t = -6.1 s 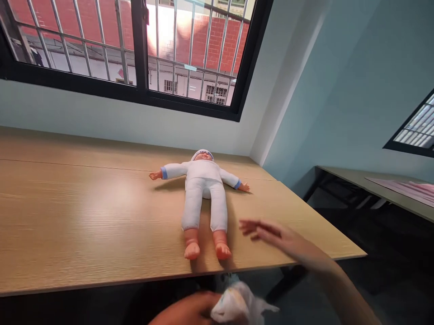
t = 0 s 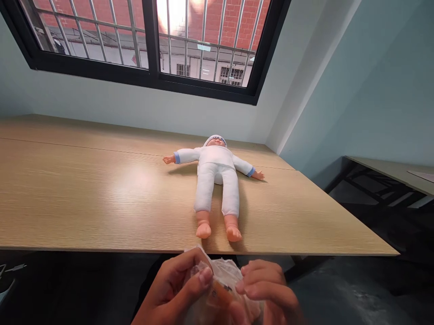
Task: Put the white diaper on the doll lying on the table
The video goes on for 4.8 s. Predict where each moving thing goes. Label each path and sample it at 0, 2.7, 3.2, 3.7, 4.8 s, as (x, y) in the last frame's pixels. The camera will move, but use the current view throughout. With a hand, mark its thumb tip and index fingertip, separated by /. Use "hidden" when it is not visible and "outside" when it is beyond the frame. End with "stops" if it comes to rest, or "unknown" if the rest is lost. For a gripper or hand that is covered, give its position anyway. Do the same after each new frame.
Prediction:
white diaper: (220, 291) (210, 288) (208, 287) (208, 287) (204, 283)
left hand: (217, 268)/(203, 297) (219, 286)/(207, 291) (222, 284)/(207, 290) (219, 279)/(207, 287) (220, 286)/(211, 293)

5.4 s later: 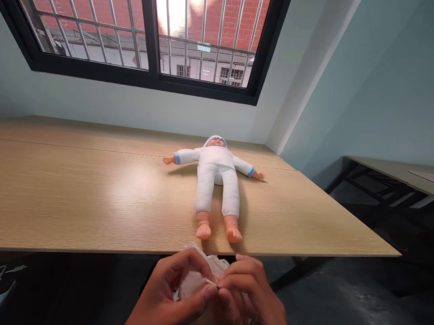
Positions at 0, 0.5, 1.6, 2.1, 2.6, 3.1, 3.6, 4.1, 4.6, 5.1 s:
white diaper: (205, 285) (205, 286) (204, 289) (206, 289) (207, 289) (213, 290) stops
left hand: (223, 286)/(209, 295) (225, 296)/(211, 300) (219, 302)/(211, 302) (221, 294)/(213, 288) (225, 294)/(215, 289) (218, 297)/(211, 286) (225, 300)/(216, 289) (224, 302)/(217, 291) (228, 300)/(220, 289) (225, 302)/(219, 282)
right hand: (224, 290)/(221, 294) (228, 292)/(223, 301) (227, 295)/(224, 300) (226, 292)/(225, 298) (229, 288)/(227, 297) (251, 313)/(229, 316) (244, 307)/(219, 302) (244, 300)/(225, 294) (241, 302)/(217, 295) (238, 295)/(224, 281)

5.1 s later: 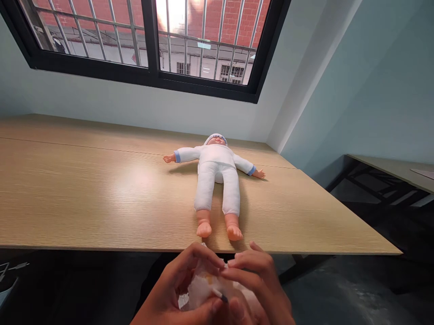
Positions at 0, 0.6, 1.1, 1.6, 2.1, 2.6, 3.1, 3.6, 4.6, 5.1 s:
left hand: (225, 299)/(219, 280) (220, 284)/(215, 270) (220, 287)/(216, 276) (218, 283)/(214, 274) (218, 282)/(213, 276) (216, 274)/(213, 271) (217, 276)/(213, 272) (217, 281)/(212, 274) (218, 277)/(212, 263) (220, 277)/(213, 261)
right hand: (238, 292)/(224, 278) (231, 284)/(229, 283) (229, 287)/(227, 286) (228, 292)/(223, 288) (234, 287)/(221, 292) (218, 287)/(216, 293) (225, 288)/(222, 286) (232, 291)/(228, 289) (229, 284)/(227, 287) (229, 287)/(225, 291)

